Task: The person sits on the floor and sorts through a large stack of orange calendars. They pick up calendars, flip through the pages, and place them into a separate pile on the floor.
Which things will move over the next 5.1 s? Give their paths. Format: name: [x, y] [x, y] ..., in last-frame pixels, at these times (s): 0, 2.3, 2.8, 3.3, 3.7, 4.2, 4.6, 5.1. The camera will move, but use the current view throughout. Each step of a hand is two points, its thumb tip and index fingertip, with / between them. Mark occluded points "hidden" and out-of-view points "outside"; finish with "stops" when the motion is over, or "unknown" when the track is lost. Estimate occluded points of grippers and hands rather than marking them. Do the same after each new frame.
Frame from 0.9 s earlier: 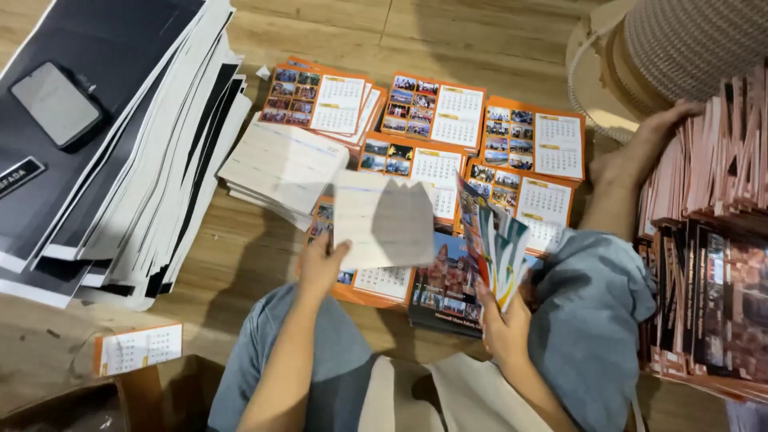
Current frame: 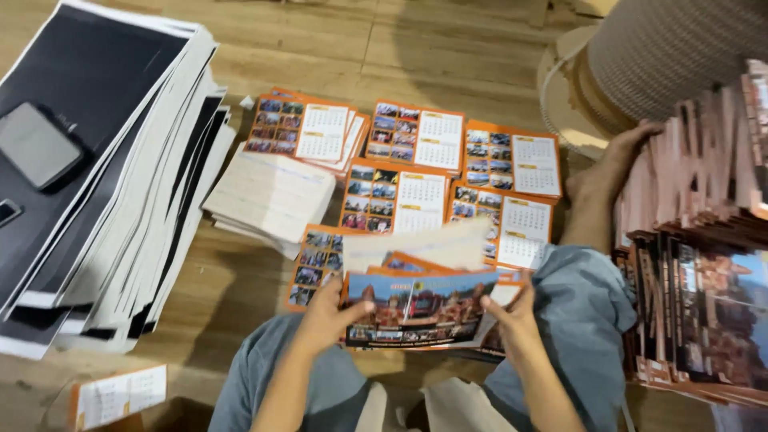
calendar page set with blue temple cover: [420, 307] [763, 303] stops
calendar page set with blue temple cover: [455, 304] [455, 304] [475, 301] [494, 208] [491, 230] [485, 236] [485, 239] [570, 216]
left hand: [372, 302]/[366, 275] [375, 290]/[377, 285] [380, 287]/[382, 286] [381, 288]/[394, 277] [456, 259]/[467, 248] [453, 249]/[464, 248] [475, 236]/[491, 232] [491, 170]/[489, 156]
right hand: [487, 300]/[522, 271] [614, 162]/[643, 125] [696, 118]/[668, 121] [573, 259]/[563, 246] [499, 258]/[499, 248] [510, 244]/[508, 230] [505, 244]/[507, 239] [591, 228]/[596, 223]

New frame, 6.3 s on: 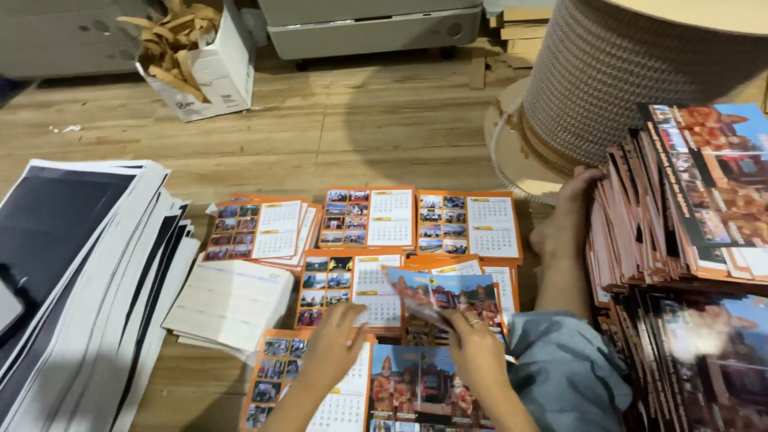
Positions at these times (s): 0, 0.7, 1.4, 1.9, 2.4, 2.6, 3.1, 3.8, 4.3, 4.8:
calendar page set with blue temple cover: [446, 302] [450, 295] [453, 291] [351, 381] [357, 401] [360, 400] [400, 340] [499, 307] [495, 310] [508, 293]
orange calendar page: [350, 290] [350, 290] [350, 290] [350, 290] [350, 290] [350, 290] [350, 290] [350, 290] [345, 287] [337, 318]
left hand: [367, 328]/[365, 310] [283, 431]/[302, 389] [274, 412]/[294, 402] [571, 362]/[552, 337] [321, 362]/[326, 355] [319, 337]/[322, 328] [412, 371]/[371, 340] [396, 326]/[373, 289] [384, 321]/[386, 311] [384, 347]/[382, 343]
right hand: [456, 333]/[447, 310] [455, 329]/[454, 310] [456, 327]/[455, 311] [523, 187]/[551, 188] [604, 177]/[578, 168] [609, 171]/[583, 169] [612, 183]/[581, 171] [511, 322]/[536, 308] [510, 320]/[528, 314] [511, 322]/[540, 306]

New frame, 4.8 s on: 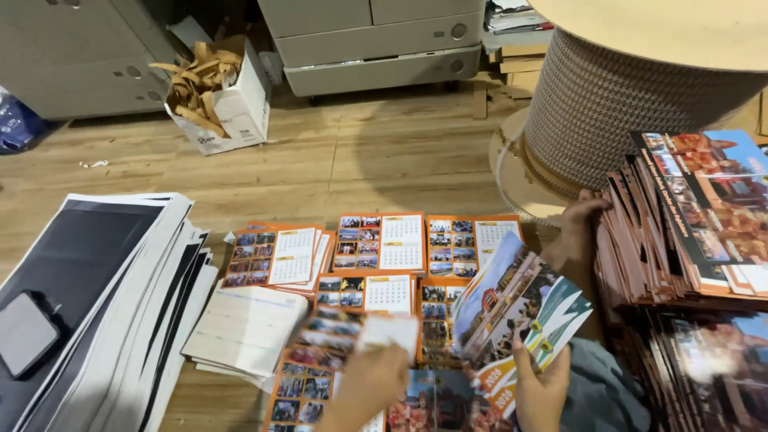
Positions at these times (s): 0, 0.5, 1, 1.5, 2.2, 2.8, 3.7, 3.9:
calendar page set with blue temple cover: [518, 318] [389, 358] [380, 356] [500, 301] [538, 308] [523, 310] [517, 310] [415, 325]
orange calendar page: [354, 342] [381, 319] [374, 316] hidden hidden hidden hidden hidden
orange calendar page: [379, 242] [379, 242] [379, 242] [379, 242] [378, 243] [375, 244] [391, 367] [387, 372]
left hand: [399, 370]/[397, 366] [322, 388]/[308, 369] [343, 368]/[353, 364] [399, 276]/[394, 268] [402, 262]/[406, 258] [397, 262]/[402, 258] outside/[421, 393] [344, 396]/[319, 375]
right hand: [521, 344]/[549, 329] [406, 405]/[389, 380] [383, 406]/[380, 378] [507, 343]/[516, 333] [543, 333]/[560, 320] [528, 330]/[547, 316] [517, 351]/[530, 339] [453, 383]/[444, 366]

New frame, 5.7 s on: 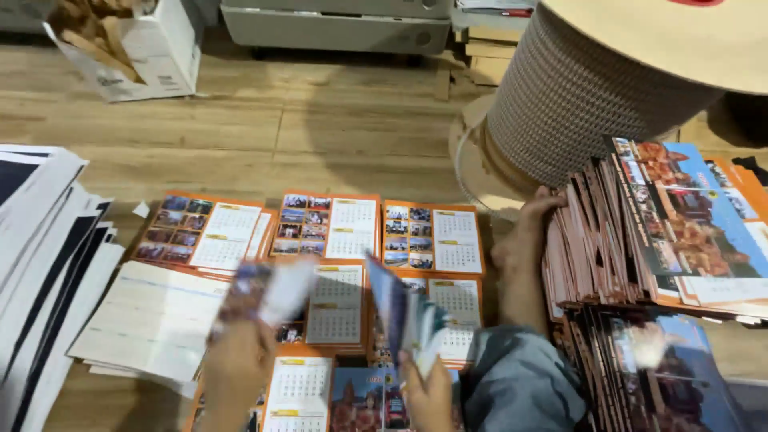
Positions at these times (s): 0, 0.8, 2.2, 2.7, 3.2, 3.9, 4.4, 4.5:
calendar page set with blue temple cover: [402, 318] [370, 358] [340, 395] [335, 405] [333, 389] [354, 366] [351, 375] [353, 380]
orange calendar page: [264, 298] [299, 352] [333, 343] [329, 349] hidden hidden hidden hidden
white planner sheet: [152, 322] [152, 322] [152, 322] [152, 322] [154, 318] [229, 389] [252, 400] [259, 385]
left hand: [267, 330]/[260, 345] [262, 381]/[219, 356] [206, 375]/[182, 354] [197, 366]/[195, 354] [170, 366]/[175, 329] [269, 414]/[254, 368] [184, 404]/[168, 395] [191, 398]/[186, 386]
right hand: [573, 205]/[546, 193] [524, 254]/[552, 202] [533, 219]/[531, 193] [578, 191]/[550, 185] [517, 257]/[530, 217] [554, 203]/[538, 191] [555, 205]/[532, 184] [567, 198]/[546, 194]

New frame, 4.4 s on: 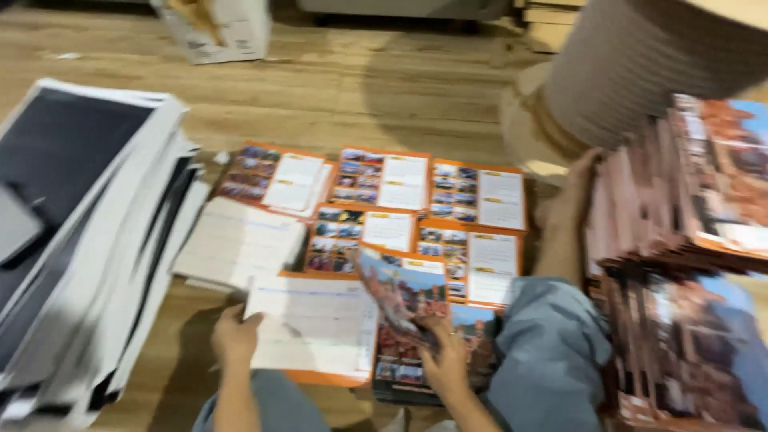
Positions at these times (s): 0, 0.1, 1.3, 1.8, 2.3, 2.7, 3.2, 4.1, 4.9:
calendar page set with blue temple cover: [402, 298] [403, 300] [403, 340] [458, 347] [752, 388] [725, 366] stops
left hand: [263, 314]/[250, 307] [270, 308]/[265, 301] unknown
right hand: [601, 155]/[581, 140] [612, 147]/[594, 150] [447, 347]/[453, 319] [534, 360]/[529, 343] [767, 421]/outside [536, 345]/[542, 325] [441, 395]/[424, 360] [435, 389]/[423, 374] [424, 398]/[424, 362]

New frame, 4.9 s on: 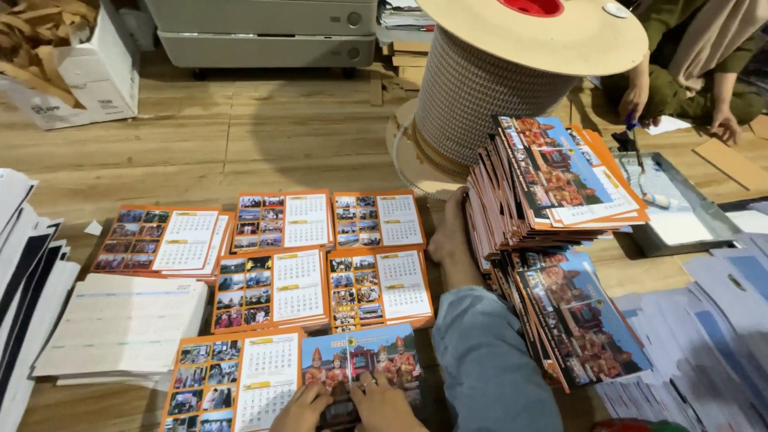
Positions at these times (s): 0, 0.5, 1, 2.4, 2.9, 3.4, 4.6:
calendar page set with blue temple cover: [360, 374] [361, 372] [361, 352] [379, 279] [376, 287] [389, 276] [472, 236]
left hand: [345, 425]/[335, 399] [332, 421]/[327, 400] [414, 383]/[387, 373] [340, 318]/[348, 319] [337, 321]/[344, 322] [362, 267]/[354, 264] [356, 242]/[360, 234]
right hand: [357, 427]/[351, 391] [364, 400]/[353, 391] [468, 159]/[447, 178] [386, 312]/[380, 298] [375, 335]/[375, 304] [389, 293]/[392, 281] [471, 265]/[481, 258]

